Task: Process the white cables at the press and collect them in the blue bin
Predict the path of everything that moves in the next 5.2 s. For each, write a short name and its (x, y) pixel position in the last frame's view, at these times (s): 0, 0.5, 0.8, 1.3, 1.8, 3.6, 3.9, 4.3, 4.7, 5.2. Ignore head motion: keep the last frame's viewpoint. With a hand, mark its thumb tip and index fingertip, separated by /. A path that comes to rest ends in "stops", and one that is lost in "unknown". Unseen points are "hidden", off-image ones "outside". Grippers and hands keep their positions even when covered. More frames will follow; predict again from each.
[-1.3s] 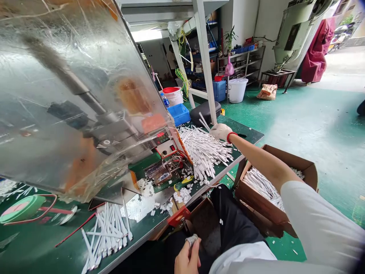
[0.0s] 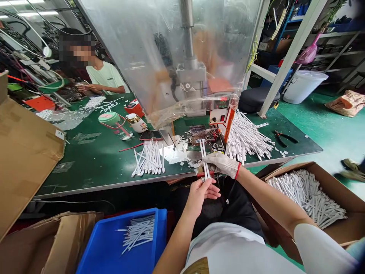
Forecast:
pair of white cables: hidden hidden hidden hidden hidden hidden (260, 119) (228, 153) (217, 156) (204, 159)
left hand: (212, 177)/(215, 183) (211, 173)/(217, 184) (211, 172)/(218, 181) (211, 171)/(217, 182) (210, 171)/(218, 182) (162, 183)/(161, 191) (201, 192)/(204, 193) (228, 176)/(228, 178) (222, 180)/(223, 182) (211, 174)/(216, 185)
right hand: (202, 158)/(203, 165) (201, 157)/(204, 161) (201, 155)/(203, 159) (199, 144)/(199, 149) (200, 145)/(199, 149) unknown

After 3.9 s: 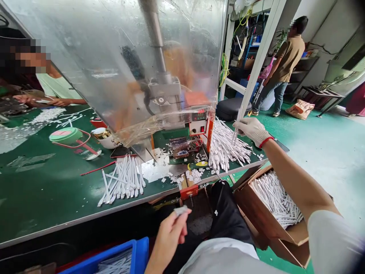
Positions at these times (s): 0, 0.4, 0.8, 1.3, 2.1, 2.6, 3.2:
pair of white cables: (237, 128) (210, 164) (199, 168) (187, 172) stops
left hand: (186, 212)/(189, 211) (212, 188)/(213, 190) (206, 193)/(209, 195) (195, 189)/(201, 200) (195, 185)/(203, 195) stops
right hand: (234, 125)/(237, 129) (206, 155)/(209, 160) (195, 165)/(199, 170) (184, 167)/(187, 172) (183, 157)/(182, 162) stops

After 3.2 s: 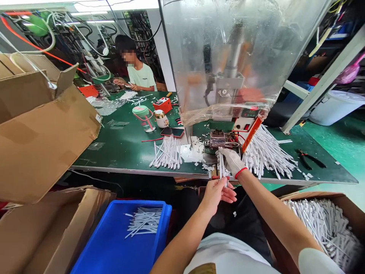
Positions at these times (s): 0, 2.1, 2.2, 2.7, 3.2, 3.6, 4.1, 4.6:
pair of white cables: hidden (287, 132) (288, 136) (238, 163) (228, 167) (220, 163) stops
left hand: (228, 176)/(232, 188) (192, 187)/(190, 189) (210, 190)/(210, 191) (238, 188)/(238, 196) (231, 190)/(233, 195) (226, 180)/(228, 191) (226, 179)/(228, 192) (226, 176)/(230, 189)
right hand: (218, 149)/(218, 152) (292, 140)/(295, 143) (281, 145)/(283, 148) (234, 169)/(236, 175) (225, 167)/(227, 175) (216, 161)/(218, 166) (217, 161)/(219, 166) (216, 149)/(215, 153)

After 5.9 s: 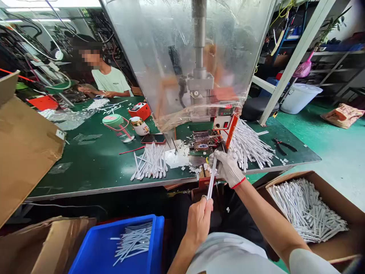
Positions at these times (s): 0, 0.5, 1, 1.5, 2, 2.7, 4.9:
pair of white cables: (212, 179) (205, 206) (214, 197) (147, 160) hidden hidden hidden
pair of white cables: hidden hidden hidden hidden hidden (232, 154) (204, 167)
left hand: (214, 199)/(212, 213) (203, 240)/(204, 260) (211, 222)/(212, 235) (153, 175)/(151, 183) (160, 179)/(159, 186) (229, 177)/(229, 182) (211, 176)/(217, 188)
right hand: (215, 152)/(214, 156) (255, 137)/(256, 152) (212, 206)/(209, 209) unknown

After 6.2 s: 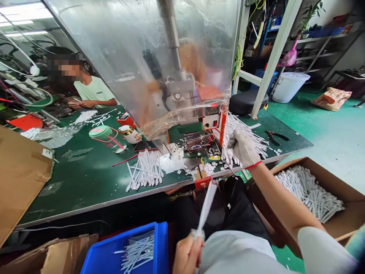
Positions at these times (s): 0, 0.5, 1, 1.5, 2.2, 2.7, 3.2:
pair of white cables: hidden hidden (247, 113) (221, 156) (200, 165) (196, 165) (197, 166)
right hand: (230, 133)/(231, 142) (240, 129)/(242, 129) (243, 123)/(246, 125) (219, 159)/(217, 160) (199, 166)/(201, 172) (193, 164)/(196, 170) (193, 159)/(193, 164)

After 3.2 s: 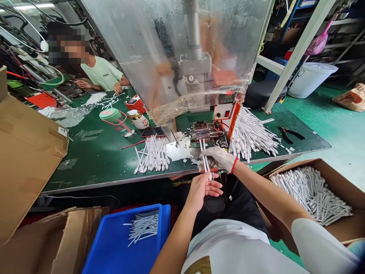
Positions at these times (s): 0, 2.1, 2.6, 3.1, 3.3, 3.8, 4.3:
pair of white cables: (205, 158) hidden (150, 152) hidden hidden hidden hidden
pair of white cables: hidden hidden hidden (269, 118) (272, 108) (227, 147) (218, 157)

